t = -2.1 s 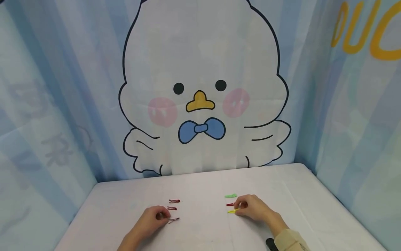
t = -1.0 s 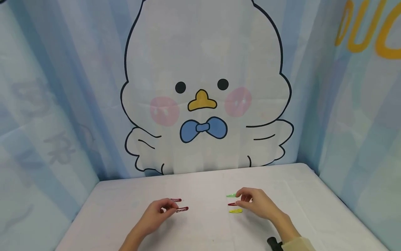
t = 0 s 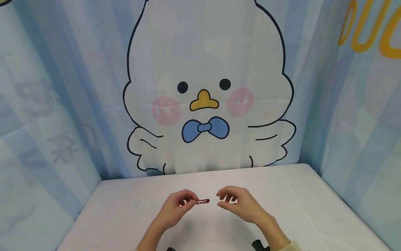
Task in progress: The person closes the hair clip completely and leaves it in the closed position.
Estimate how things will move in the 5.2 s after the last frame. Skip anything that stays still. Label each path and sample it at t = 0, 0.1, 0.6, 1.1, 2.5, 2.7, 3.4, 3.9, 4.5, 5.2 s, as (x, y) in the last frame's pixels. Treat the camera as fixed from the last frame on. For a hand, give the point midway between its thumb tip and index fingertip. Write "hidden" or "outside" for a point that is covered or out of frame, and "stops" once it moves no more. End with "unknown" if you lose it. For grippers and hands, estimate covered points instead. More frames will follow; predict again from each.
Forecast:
red snap hair clip: (202, 202) (203, 202) (207, 204) (208, 203) (208, 202) (208, 200) (220, 197) (225, 198) (230, 202) (234, 208)
left hand: (198, 199) (200, 198) (205, 200) (205, 201) (203, 199) (201, 197) (180, 198) (171, 199) (171, 201) (172, 203)
right hand: (218, 199) (216, 200) (213, 203) (213, 202) (210, 202) (212, 200) (224, 198) (229, 199) (234, 202) (237, 208)

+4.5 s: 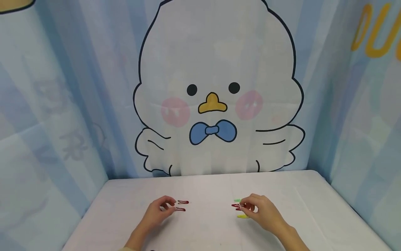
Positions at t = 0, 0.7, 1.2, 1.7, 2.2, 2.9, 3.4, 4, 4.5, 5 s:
red snap hair clip: (237, 206) (241, 212) (243, 220) (245, 224) stops
red snap hair clip: (180, 209) (180, 209) (180, 209) (180, 209) (180, 209) (192, 203) (200, 205) (213, 205) (217, 207) (218, 207)
left hand: (177, 203) (177, 204) (176, 209) (176, 209) (175, 209) (188, 202) (195, 203) (208, 201) (212, 203) (214, 206)
right hand: (241, 206) (244, 212) (246, 220) (247, 223) (249, 221) (246, 213) (236, 209) (225, 205) (221, 207) (221, 207)

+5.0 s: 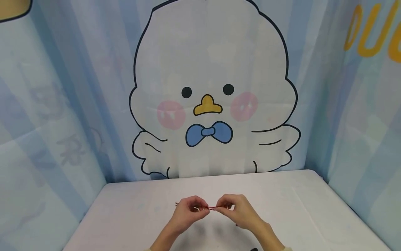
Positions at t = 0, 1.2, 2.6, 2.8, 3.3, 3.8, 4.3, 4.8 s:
red snap hair clip: (212, 208) (211, 203) (215, 201) (216, 202) (223, 205) (230, 209) (237, 219) (240, 226)
left hand: (210, 207) (208, 200) (203, 199) (196, 197) (185, 194) (181, 196) (179, 198) (177, 201)
right hand: (217, 207) (213, 203) (218, 202) (220, 203) (226, 205) (233, 210) (240, 220) (243, 226)

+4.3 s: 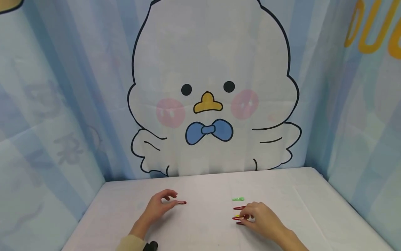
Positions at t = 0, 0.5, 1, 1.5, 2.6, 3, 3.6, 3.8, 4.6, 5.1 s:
red snap hair clip: (239, 218) (242, 226) (242, 229) stops
red snap hair clip: (181, 202) (181, 202) (180, 202) (180, 202) (195, 198) (203, 201) (210, 204) (210, 204) (211, 201) (213, 201)
left hand: (180, 197) (177, 200) (178, 201) (178, 202) (193, 198) (200, 198) (208, 201) (209, 201) (208, 197) (210, 197)
right hand: (241, 219) (243, 225) (245, 228) (246, 222) (231, 199) (222, 197) (214, 203) stops

